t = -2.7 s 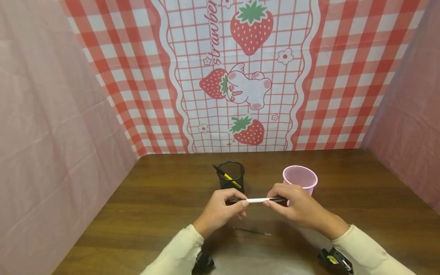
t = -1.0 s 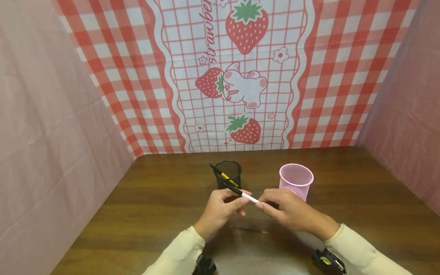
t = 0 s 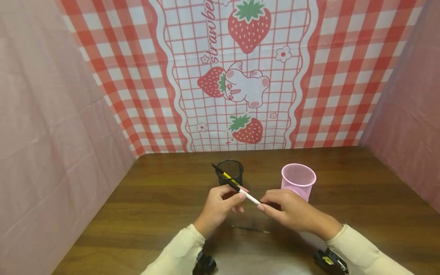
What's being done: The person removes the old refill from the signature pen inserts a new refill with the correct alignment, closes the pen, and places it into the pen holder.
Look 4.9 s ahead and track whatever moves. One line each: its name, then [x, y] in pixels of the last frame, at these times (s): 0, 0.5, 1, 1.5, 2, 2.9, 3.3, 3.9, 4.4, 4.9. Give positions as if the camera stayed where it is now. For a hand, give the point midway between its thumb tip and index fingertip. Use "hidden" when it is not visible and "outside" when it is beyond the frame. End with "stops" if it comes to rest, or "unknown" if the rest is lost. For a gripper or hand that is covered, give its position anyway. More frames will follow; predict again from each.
white pen with black ends: [247, 196] [245, 194] [242, 191] [240, 188] [237, 186] [227, 178] [225, 174] [217, 167] [220, 166] [223, 169]
left hand: [250, 192] [246, 190] [244, 187] [243, 186] [240, 184] [232, 176] [229, 172] [222, 165] [224, 164] [228, 166]

